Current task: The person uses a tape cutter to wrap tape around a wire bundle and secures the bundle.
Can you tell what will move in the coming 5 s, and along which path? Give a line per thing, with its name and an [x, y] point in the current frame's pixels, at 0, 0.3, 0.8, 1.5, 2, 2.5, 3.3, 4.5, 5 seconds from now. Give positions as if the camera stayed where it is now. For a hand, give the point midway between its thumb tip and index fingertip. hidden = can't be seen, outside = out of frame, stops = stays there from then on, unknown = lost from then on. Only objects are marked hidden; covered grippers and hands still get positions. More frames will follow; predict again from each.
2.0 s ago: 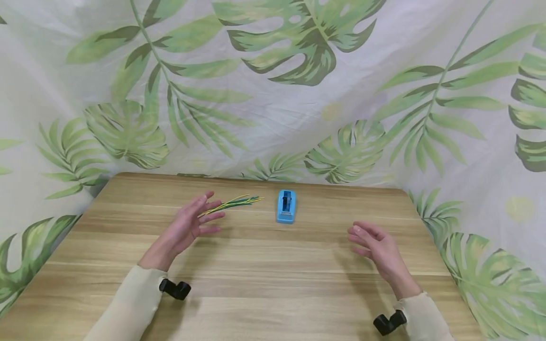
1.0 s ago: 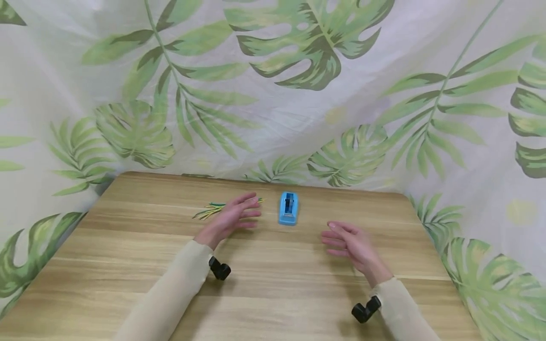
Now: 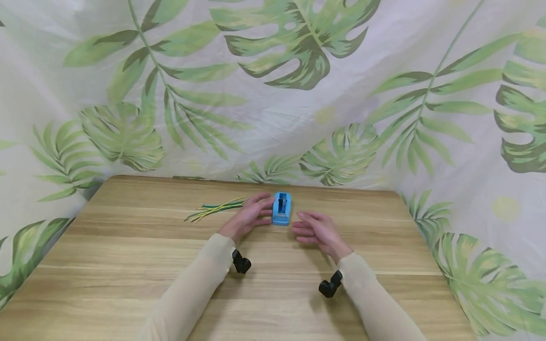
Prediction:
right hand: [288, 212] [285, 211] [281, 208] [276, 209] [274, 211] [274, 212] [274, 210] [274, 213] [274, 215]

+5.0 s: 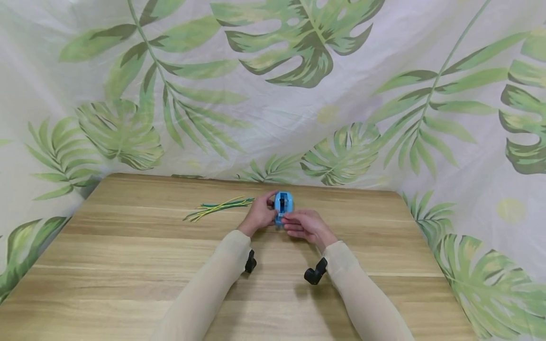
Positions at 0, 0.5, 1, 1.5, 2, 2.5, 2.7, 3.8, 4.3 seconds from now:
right hand: [274, 215] [275, 217] [275, 219] [275, 221] [275, 223] [273, 226] [273, 227] [274, 230] [274, 233]

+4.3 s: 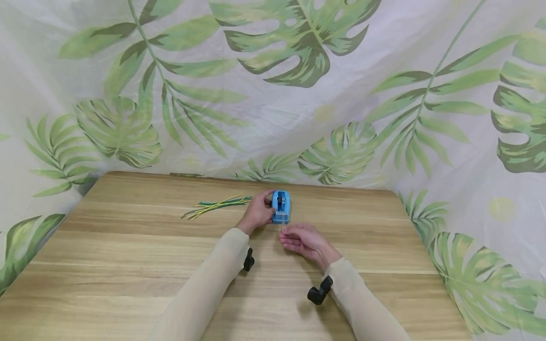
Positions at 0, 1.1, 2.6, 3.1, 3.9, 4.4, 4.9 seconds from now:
right hand: [271, 230] [272, 233] [273, 239] [273, 240] [272, 244] stops

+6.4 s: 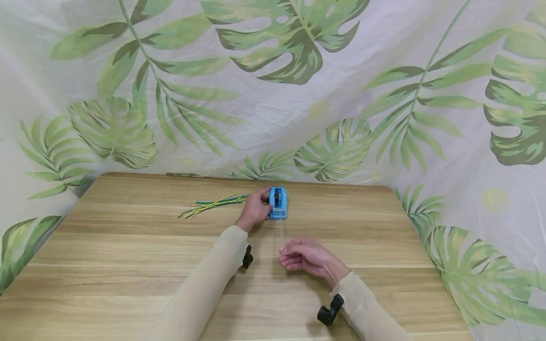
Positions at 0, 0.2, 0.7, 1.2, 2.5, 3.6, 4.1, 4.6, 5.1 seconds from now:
left hand: [263, 195] [263, 195] [263, 195] [263, 195] [250, 191] [200, 203] [205, 207] [203, 213] [204, 215]

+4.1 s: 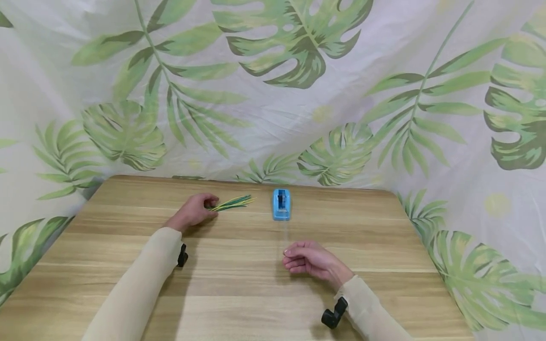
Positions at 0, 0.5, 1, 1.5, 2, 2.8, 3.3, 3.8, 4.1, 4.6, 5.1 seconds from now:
green and yellow wire bundle: [218, 207] [217, 208] [218, 208] [217, 207] [214, 208] [213, 210] [212, 208] [214, 209] [217, 214] [225, 219] [244, 228]
left hand: [210, 206] [208, 212] [209, 214] [210, 213] [207, 212] [204, 214] [206, 214] [205, 214] [207, 217] [216, 223] [234, 231]

